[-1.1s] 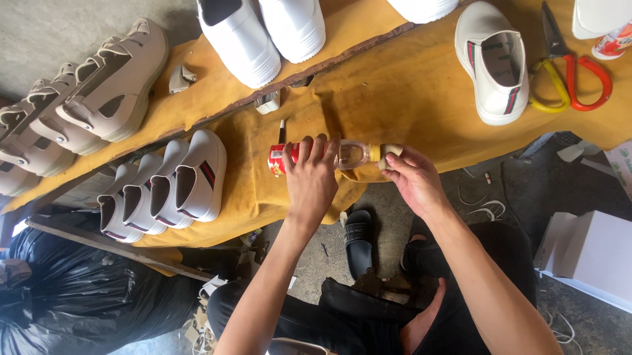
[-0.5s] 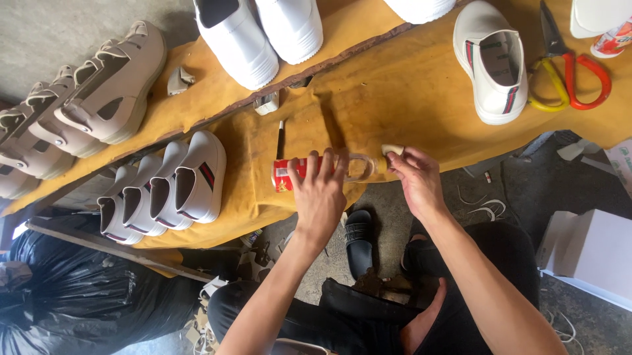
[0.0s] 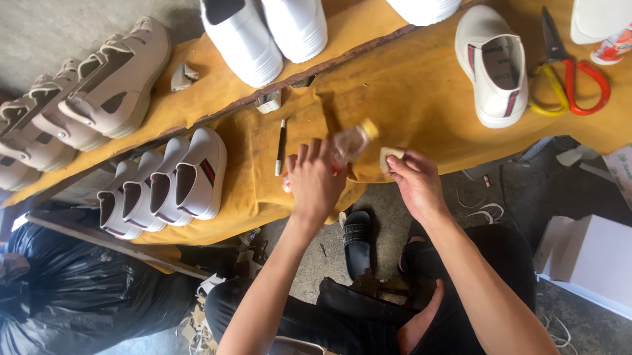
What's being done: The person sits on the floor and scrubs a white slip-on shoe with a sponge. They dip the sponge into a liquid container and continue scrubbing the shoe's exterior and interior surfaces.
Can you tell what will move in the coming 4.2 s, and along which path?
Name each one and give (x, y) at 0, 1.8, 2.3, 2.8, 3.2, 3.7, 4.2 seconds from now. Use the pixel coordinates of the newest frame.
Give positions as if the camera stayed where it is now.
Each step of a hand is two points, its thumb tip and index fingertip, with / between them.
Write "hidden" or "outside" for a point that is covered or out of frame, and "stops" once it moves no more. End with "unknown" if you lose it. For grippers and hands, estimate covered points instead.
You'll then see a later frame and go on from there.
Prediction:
small folded beige sponge: (391, 159) hidden hidden (359, 209) (337, 263) (300, 331) (306, 353)
white slip-on shoe with green and red stripe: (296, 347) (296, 347) outside outside outside outside outside
left hand: (338, 165)/(331, 133) (297, 348)/outside (350, 352)/outside outside outside outside outside

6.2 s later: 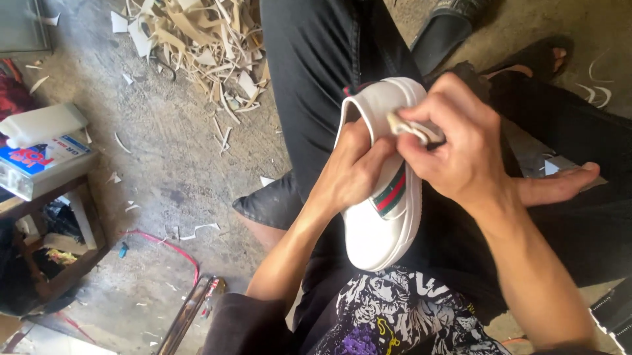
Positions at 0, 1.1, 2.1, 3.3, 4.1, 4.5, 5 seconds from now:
small folded beige sponge: (412, 128) (426, 133) (417, 125) (416, 121) (421, 117) (424, 121) (437, 124)
left hand: (391, 142)/(390, 150) (399, 139)/(402, 141) (400, 136)/(403, 142) (396, 141)/(409, 141) (395, 138)/(400, 142) (400, 137)/(407, 137) (396, 140)/(389, 154)
right hand: (405, 122)/(409, 119) (412, 120)/(417, 116) (408, 117)/(413, 116) (409, 116)/(409, 116) (414, 107)/(422, 110) (415, 115)/(422, 119) (416, 128)/(429, 139)

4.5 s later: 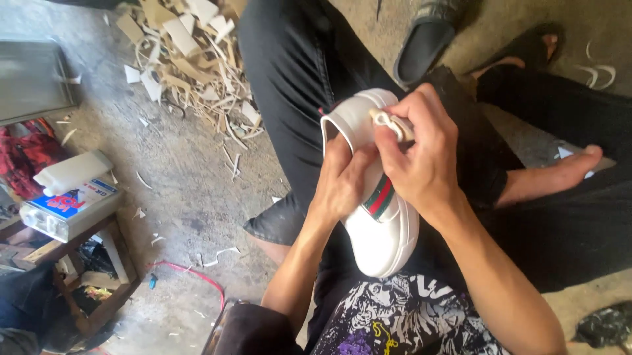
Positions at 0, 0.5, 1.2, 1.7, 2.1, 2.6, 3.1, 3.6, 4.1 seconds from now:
small folded beige sponge: (392, 124) (405, 125) (391, 116) (395, 141) (392, 132) (394, 136) (388, 134) (398, 142) (399, 137)
left hand: (373, 142)/(383, 141) (373, 145)/(370, 159) (372, 145)/(377, 149) (375, 151)/(383, 154) (378, 146)/(385, 150) (376, 148)/(382, 155) (382, 146)/(386, 158) (377, 147)/(386, 152) (376, 149)/(384, 147)
right hand: (383, 120)/(391, 122) (386, 132)/(401, 141) (380, 112)/(396, 121) (377, 130)/(397, 135) (373, 124)/(395, 131) (379, 130)/(396, 138) (376, 130)/(392, 139) stops

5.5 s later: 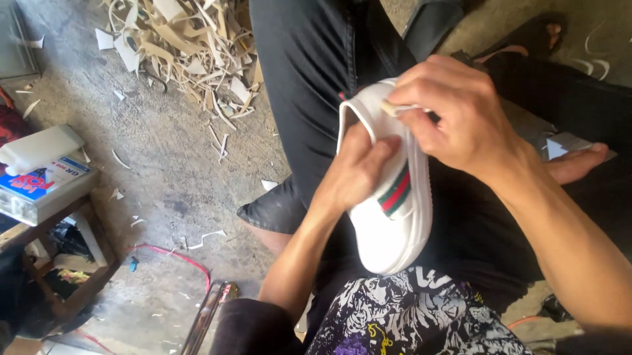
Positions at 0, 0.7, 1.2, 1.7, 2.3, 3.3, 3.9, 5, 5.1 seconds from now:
small folded beige sponge: (400, 108) (398, 135) (483, 54) (427, 187) (391, 155) (415, 162) (404, 143) (403, 131) (420, 162)
white slip-on shoe with green and red stripe: (388, 180) (385, 177) (359, 208) (373, 207) (371, 204) (380, 208) (380, 204) (381, 203) (386, 204)
left hand: (391, 143)/(396, 147) (393, 142)/(404, 140) (360, 201)/(368, 190) (380, 170)/(397, 170) (383, 157)/(396, 160) (400, 156)/(403, 168) (399, 147)/(402, 153) (398, 161)/(412, 158) (403, 159)/(412, 155)
right hand: (401, 103)/(401, 112) (399, 120)/(396, 126) (474, 73)/(483, 44) (421, 189)/(424, 177) (406, 152)/(397, 147) (426, 149)/(409, 151) (416, 137)/(403, 145) (419, 128)/(405, 132) (427, 146)/(412, 150)

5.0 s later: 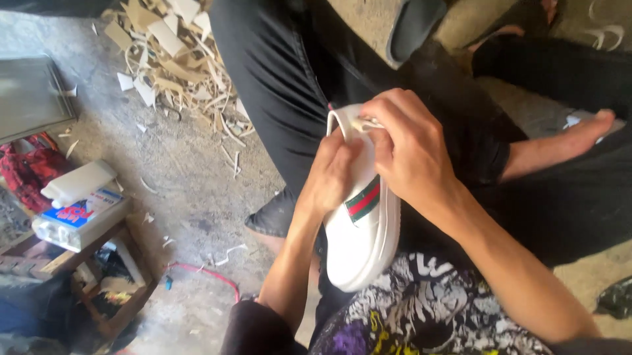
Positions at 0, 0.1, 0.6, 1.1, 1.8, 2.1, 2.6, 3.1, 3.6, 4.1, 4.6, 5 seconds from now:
small folded beige sponge: (364, 124) (386, 152) (384, 144) (374, 136) (426, 87) (450, 65) (462, 173) (411, 237) (403, 140) (385, 159) (400, 146) (409, 151)
white slip-on shoe with green and red stripe: (361, 197) (366, 198) (369, 199) (368, 202) (369, 203) (369, 204) (395, 212) (391, 219) (387, 211) (368, 204) (373, 206) (376, 198)
left hand: (370, 154)/(388, 151) (375, 152)/(387, 148) (373, 147)/(388, 142) (367, 144)/(384, 142) (360, 142)/(377, 141) (353, 169)/(364, 175) (389, 203)/(372, 222) (390, 198)/(383, 201) (384, 162)/(381, 182) (354, 175)/(358, 158) (358, 164)/(362, 149) (367, 164)/(370, 153)
right hand: (380, 120)/(366, 125) (391, 136)/(377, 141) (394, 136)/(382, 143) (389, 136)/(371, 134) (388, 118)/(375, 102) (434, 72)/(444, 67) (450, 180)/(451, 163) (429, 218)/(416, 218) (417, 138)/(405, 131) (399, 163)/(384, 160) (399, 143)/(394, 142) (402, 153)/(414, 156)

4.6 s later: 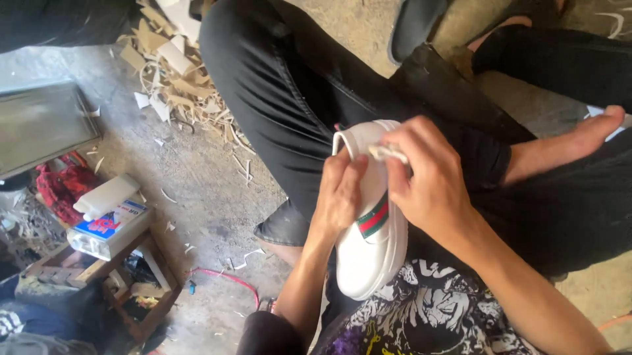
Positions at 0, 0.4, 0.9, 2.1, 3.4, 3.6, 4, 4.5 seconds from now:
small folded beige sponge: (388, 154) (399, 158) (401, 144) (406, 167) (408, 141) (401, 146) (403, 164) (404, 131)
left hand: (355, 169)/(359, 153) (362, 170)/(366, 157) (366, 166)/(372, 160) (371, 157)/(381, 154) (363, 159)/(374, 143) (360, 162)/(372, 144) stops
right hand: (388, 150)/(382, 150) (392, 160)/(403, 162) (389, 148)/(403, 154) (396, 159)/(409, 170) (394, 148)/(411, 152) (392, 144)/(410, 154) (395, 159)/(408, 172) (390, 140)/(410, 147)

